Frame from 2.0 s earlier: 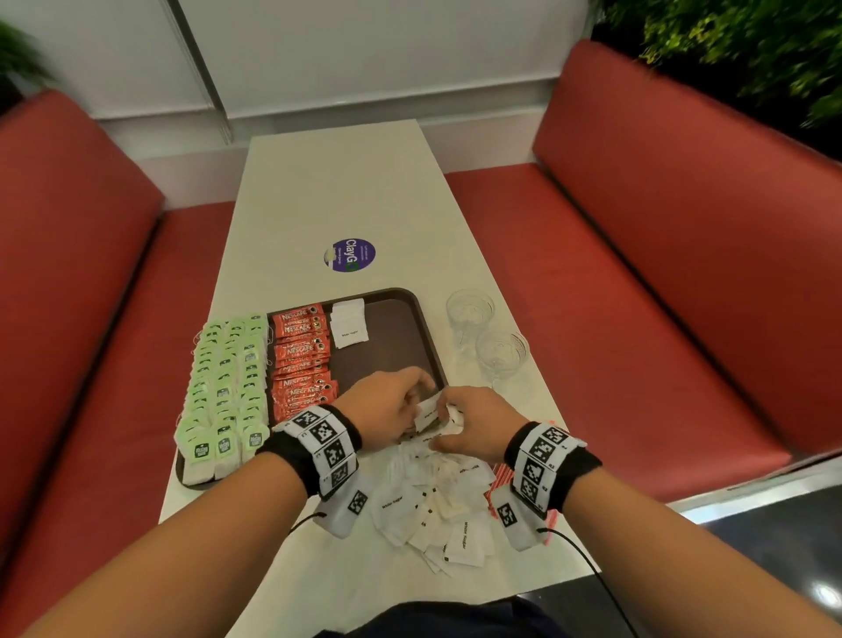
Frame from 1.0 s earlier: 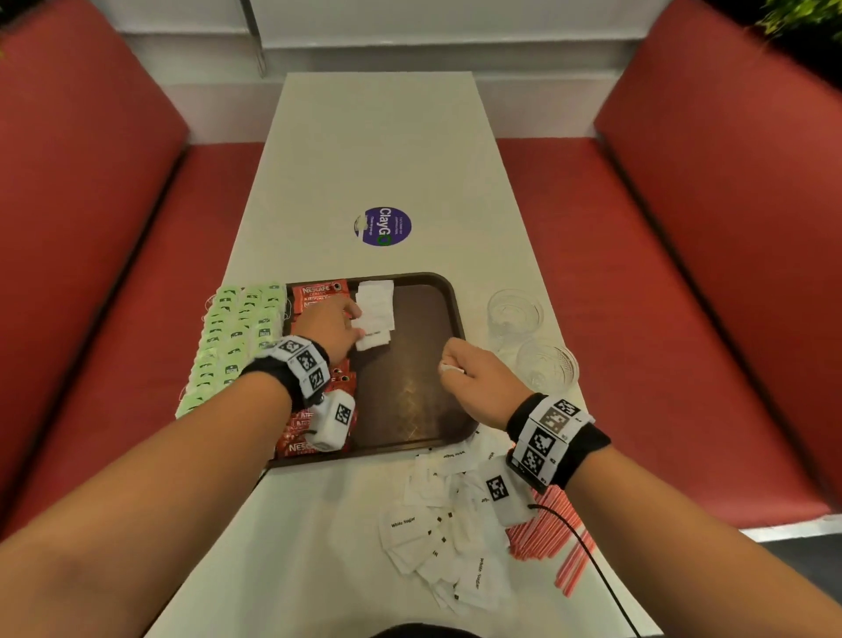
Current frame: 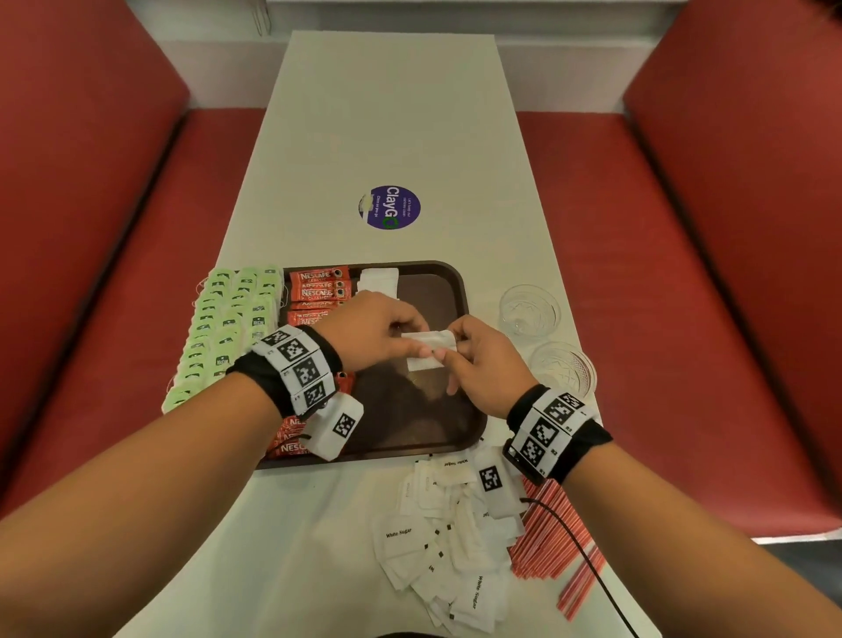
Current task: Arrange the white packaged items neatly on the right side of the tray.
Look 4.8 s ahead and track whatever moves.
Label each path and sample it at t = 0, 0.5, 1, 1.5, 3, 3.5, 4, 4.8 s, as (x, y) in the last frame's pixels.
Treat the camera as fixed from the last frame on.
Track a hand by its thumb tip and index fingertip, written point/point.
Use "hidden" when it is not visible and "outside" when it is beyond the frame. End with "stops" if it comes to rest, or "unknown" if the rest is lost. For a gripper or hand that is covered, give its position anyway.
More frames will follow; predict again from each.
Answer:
white sugar packet: (429, 350) (379, 325) (390, 320) (380, 325) (380, 325) hidden hidden hidden
white sugar packet: hidden hidden hidden hidden (413, 393) (388, 345) (383, 326) (390, 330)
white sugar packet: hidden hidden hidden (488, 475) (438, 410) (444, 378) (445, 375) (440, 371)
left hand: (430, 348)/(426, 339) (376, 318)/(366, 310) (402, 317)/(387, 301) (466, 480)/(451, 457) (402, 376)/(415, 367) (376, 350)/(369, 349) (370, 328)/(363, 327) (405, 310)/(377, 303)
right hand: (435, 346)/(443, 344) (445, 424)/(452, 410) (476, 486)/(477, 450) (486, 502)/(486, 441) (423, 404)/(429, 414) (435, 387)/(441, 369) (440, 373)/(444, 378) (434, 373)/(433, 367)

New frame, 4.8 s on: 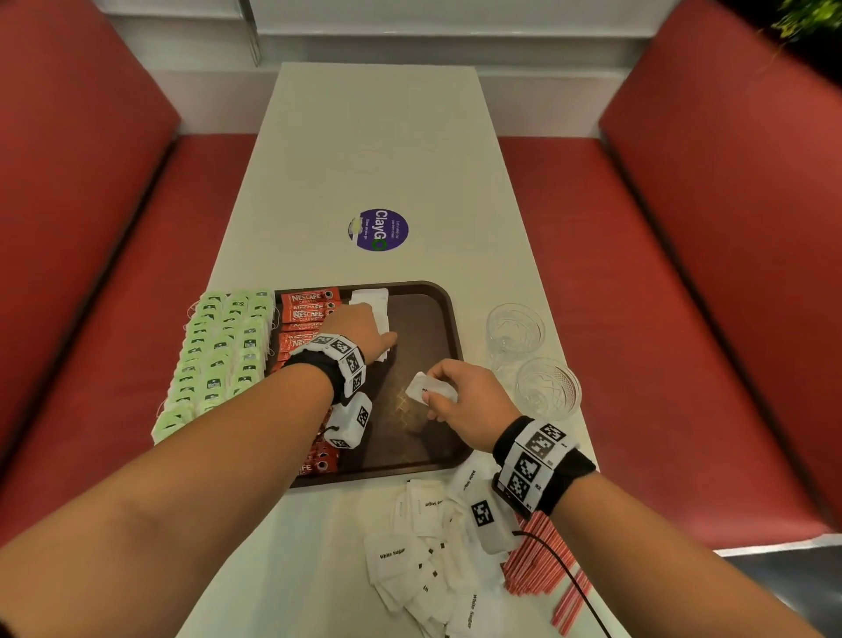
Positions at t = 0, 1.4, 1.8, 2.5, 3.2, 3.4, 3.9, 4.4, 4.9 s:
white sugar packet: (430, 389) (380, 360) (366, 365) (366, 365) (366, 365) hidden hidden hidden hidden
white sugar packet: hidden hidden hidden hidden (412, 435) (406, 418) (369, 368) (370, 371) hidden
white sugar packet: hidden hidden (470, 485) (473, 489) (443, 442) (442, 421) (436, 407) (421, 399) (407, 388)
left hand: (395, 330)/(368, 324) (385, 366)/(382, 358) (440, 454)/(434, 447) (419, 519)/(425, 487) (420, 444)/(410, 441) (397, 417)/(393, 414) (362, 360)/(353, 357) (402, 341)/(389, 345) (399, 386)/(401, 379)
right hand: (425, 392)/(423, 386) (473, 494)/(482, 443) (461, 504)/(478, 457) (482, 485)/(493, 486) (420, 444)/(429, 449) (420, 427)/(425, 423) (436, 412)/(438, 411) (426, 391)/(422, 391) (417, 397)/(427, 369)

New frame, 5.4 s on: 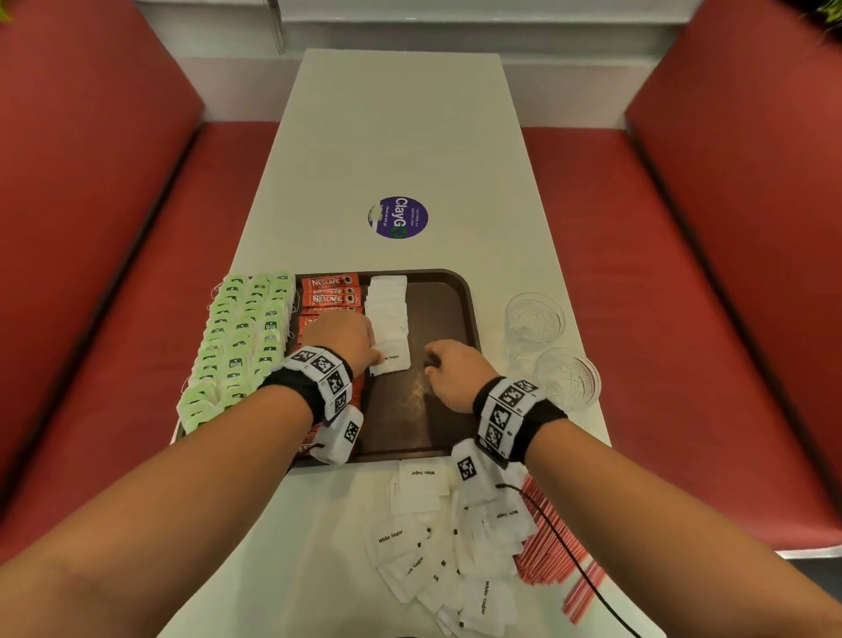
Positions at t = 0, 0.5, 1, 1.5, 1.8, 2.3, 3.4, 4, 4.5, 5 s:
white sugar packet: hidden hidden hidden hidden hidden hidden hidden hidden (429, 443) (411, 360)
white sugar packet: hidden hidden hidden hidden hidden hidden hidden (482, 473) (476, 455) (431, 397)
left hand: (383, 354)/(366, 347) (389, 347)/(371, 341) (363, 317)/(364, 314) (360, 303)/(370, 294) (363, 303)/(370, 303) (382, 358)/(366, 325) (428, 498)/(429, 473) (420, 490)/(425, 466) (423, 434)/(419, 439) (411, 369)/(414, 377)
right hand: (428, 367)/(428, 351) (406, 354)/(402, 342) (396, 338)/(392, 312) (397, 328)/(392, 300) (396, 323)/(389, 297) (399, 361)/(412, 330) (462, 466)/(469, 446) (501, 471)/(495, 469) (466, 452)/(479, 448) (412, 390)/(413, 379)

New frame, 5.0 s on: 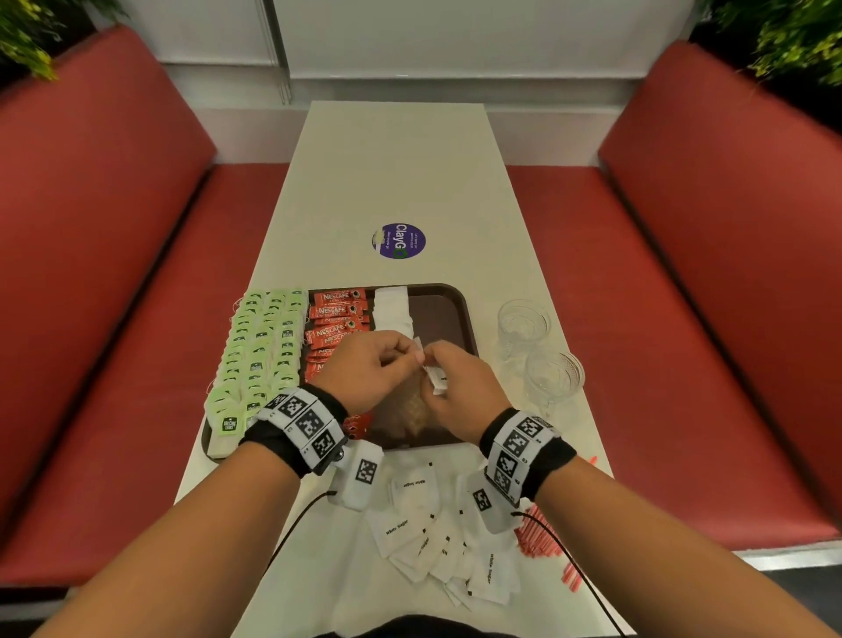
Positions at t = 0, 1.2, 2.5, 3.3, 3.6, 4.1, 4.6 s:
white sugar packet: (418, 350) (398, 350) hidden hidden hidden hidden hidden
white sugar packet: (437, 379) (434, 357) (398, 357) stops
left hand: (419, 356)/(422, 364) (397, 331)/(383, 334) (395, 367)/(370, 353) (407, 371)/(400, 363) (422, 490)/(419, 464) (418, 487)/(423, 460) (407, 445)/(404, 432)
right hand: (420, 378)/(420, 368) (438, 355)/(436, 347) (412, 370)/(415, 363) (432, 378)/(430, 365) (460, 462)/(468, 447) (483, 482)/(478, 453) (492, 482)/(485, 472)

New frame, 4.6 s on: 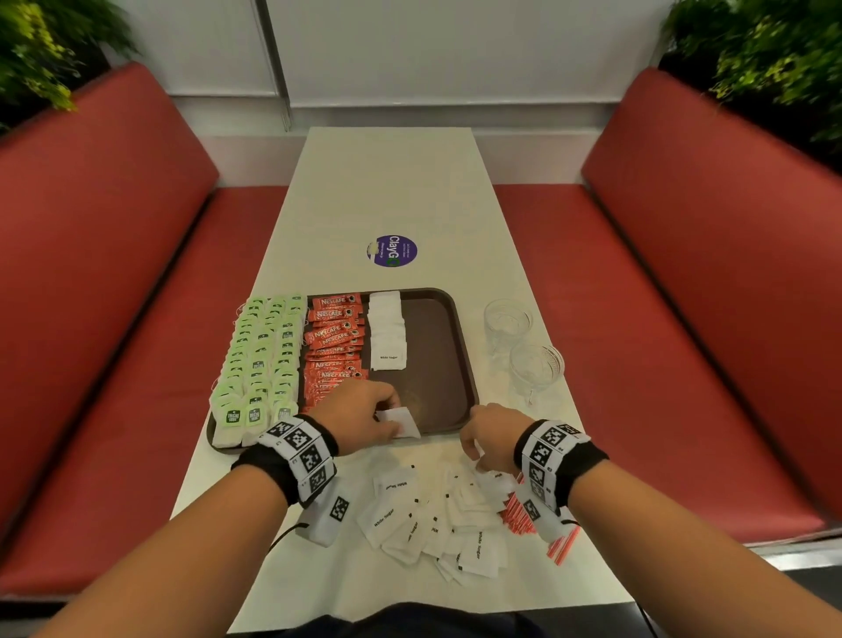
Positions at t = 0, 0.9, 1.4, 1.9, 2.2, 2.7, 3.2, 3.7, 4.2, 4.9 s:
white sugar packet: (399, 422) (398, 358) (392, 367) (390, 358) hidden hidden hidden hidden hidden hidden
white sugar packet: (479, 449) (431, 363) (423, 365) (414, 348) (397, 362) (393, 372) stops
left hand: (399, 429)/(397, 417) (397, 371)/(395, 355) (387, 374)/(377, 352) (393, 329)/(385, 339) (390, 360)/(388, 357) (387, 379)/(370, 351) (386, 373)/(373, 345) (396, 498)/(395, 468) (391, 527)/(389, 482) (377, 401)/(378, 398)
right hand: (480, 466)/(474, 457) (406, 363)/(405, 361) (429, 357)/(415, 359) (424, 344)/(428, 346) (413, 358)/(416, 361) (407, 373)/(407, 378) (411, 370)/(415, 366) (431, 449)/(435, 437) (400, 478)/(391, 453) (396, 408)/(401, 395)

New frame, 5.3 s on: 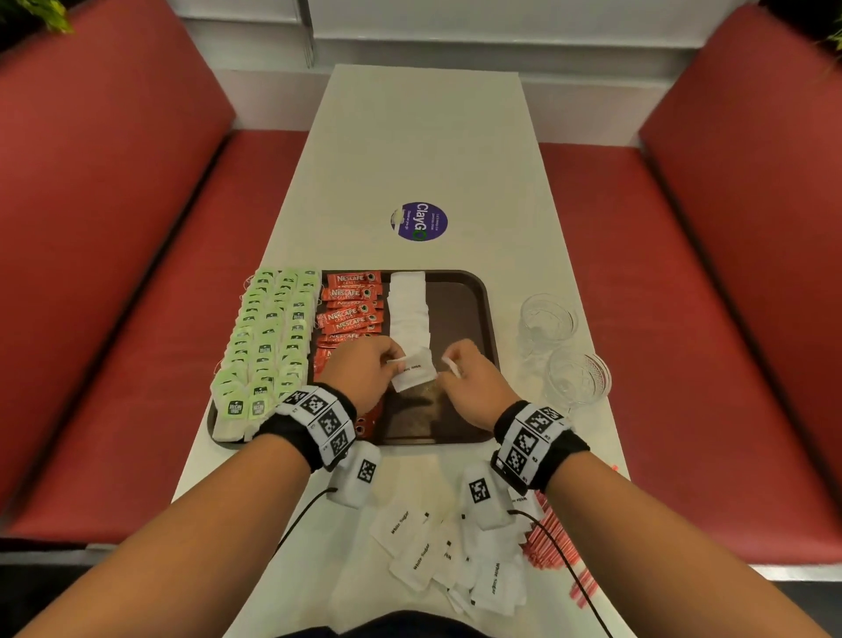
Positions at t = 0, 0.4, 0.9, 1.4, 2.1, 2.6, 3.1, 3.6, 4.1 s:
white sugar packet: (451, 364) (460, 366) (421, 359) (413, 372) hidden hidden hidden hidden hidden
white sugar packet: hidden hidden (452, 355) (451, 353) (418, 371) (413, 377) stops
left hand: (404, 360)/(405, 361) (403, 359)/(405, 355) (428, 365)/(425, 353) (406, 365)/(400, 359) (407, 370)/(401, 362) (407, 399)/(391, 359) (406, 381)/(396, 351) (418, 437)/(410, 415) (395, 555)/(402, 500)
right hand: (440, 368)/(443, 364) (458, 368)/(457, 372) (427, 361)/(434, 360) (453, 348)/(458, 360) (433, 368)/(437, 373) (424, 384)/(439, 383) (420, 375)/(435, 363) (433, 417)/(444, 406) (409, 571)/(435, 513)

